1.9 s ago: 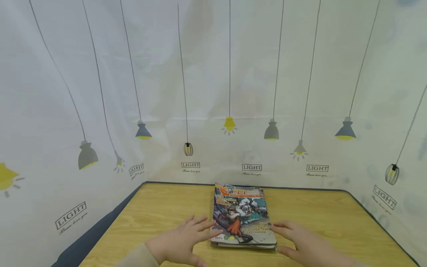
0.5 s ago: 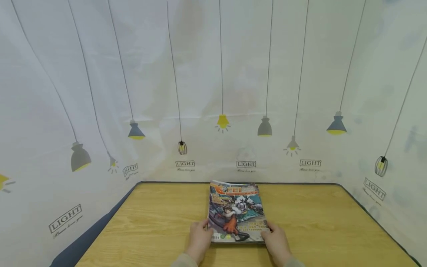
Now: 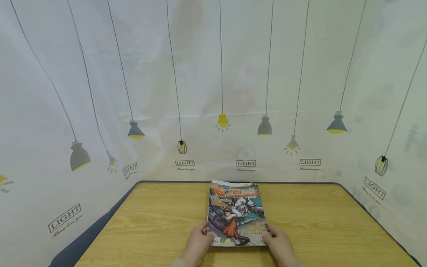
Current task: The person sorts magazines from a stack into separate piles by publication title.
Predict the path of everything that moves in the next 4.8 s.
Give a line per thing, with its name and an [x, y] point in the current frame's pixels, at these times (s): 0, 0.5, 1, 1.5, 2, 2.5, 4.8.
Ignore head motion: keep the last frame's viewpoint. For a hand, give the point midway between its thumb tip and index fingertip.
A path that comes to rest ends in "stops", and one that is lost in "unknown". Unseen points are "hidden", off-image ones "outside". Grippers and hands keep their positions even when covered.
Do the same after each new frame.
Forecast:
comic-cover magazine with orange title: [237, 214] [237, 217] [237, 217] [237, 217] [236, 216] [228, 208] [179, 208]
left hand: [210, 224] [209, 227] [210, 228] [210, 230] [209, 232] [201, 226] [152, 214]
right hand: [264, 227] [265, 233] [266, 229] [265, 232] [267, 234] [258, 226] [203, 220]

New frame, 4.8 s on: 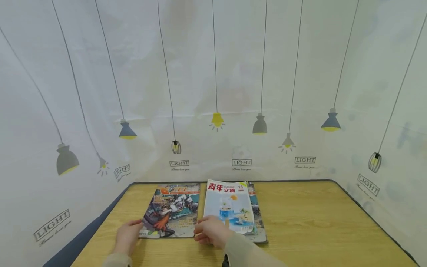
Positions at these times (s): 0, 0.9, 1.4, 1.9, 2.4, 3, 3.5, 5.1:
white magazine with popsicle cover: [228, 207] [228, 207] [228, 207] [230, 211] [233, 219] [233, 221] [233, 221] [297, 209]
left hand: [146, 217] [201, 214] [206, 220] [207, 225] [208, 235] stops
right hand: [198, 222] [250, 212] [251, 221] [254, 225] [258, 237] [260, 236] [259, 237] [325, 223]

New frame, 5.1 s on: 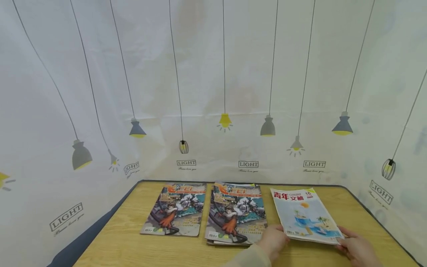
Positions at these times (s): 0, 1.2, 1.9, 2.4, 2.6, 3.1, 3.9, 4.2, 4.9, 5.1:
right hand: [334, 229] [323, 217] [270, 220] [265, 224] [264, 225] [264, 227] [265, 232] [266, 234] [269, 237] [269, 236]

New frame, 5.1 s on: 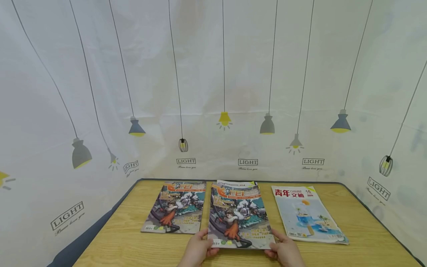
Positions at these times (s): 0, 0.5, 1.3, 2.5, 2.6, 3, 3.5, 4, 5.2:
comic-cover magazine with orange title: [240, 216] [231, 210] [190, 205] [180, 213] [179, 212] [177, 213] stops
left hand: [210, 231] [201, 226] [163, 221] [149, 224] [148, 225] [144, 228] [167, 215] [196, 217] [218, 224]
right hand: [269, 233] [260, 227] [218, 217] [201, 225] [200, 226] [199, 229] [209, 224] [236, 218] [263, 224]

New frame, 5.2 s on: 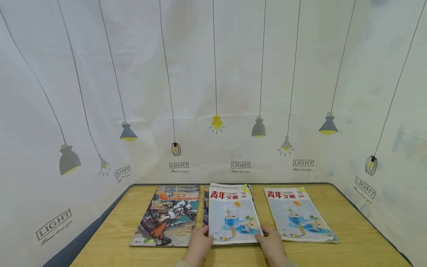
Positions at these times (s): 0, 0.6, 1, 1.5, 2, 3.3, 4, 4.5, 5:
white magazine with popsicle cover: [234, 214] [234, 217] [233, 221] [233, 222] [233, 222] [287, 213] [299, 215] [300, 218] [300, 219]
left hand: [212, 227] [210, 231] [209, 236] [209, 238] [209, 239] [268, 228] [283, 235] [281, 237] [275, 232]
right hand: [256, 226] [257, 229] [256, 235] [259, 238] [259, 238] [314, 228] unknown

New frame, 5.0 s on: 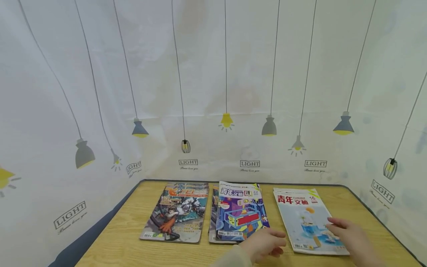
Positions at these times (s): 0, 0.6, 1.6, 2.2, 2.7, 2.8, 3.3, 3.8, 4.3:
purple illustrated magazine: [242, 214] [242, 214] [242, 214] [241, 215] [242, 219] stops
left hand: [284, 234] [244, 218] [218, 220] [219, 223] [219, 228] [219, 231] stops
right hand: [321, 217] [277, 215] [265, 220] [265, 224] [266, 232] [266, 233] [268, 238] stops

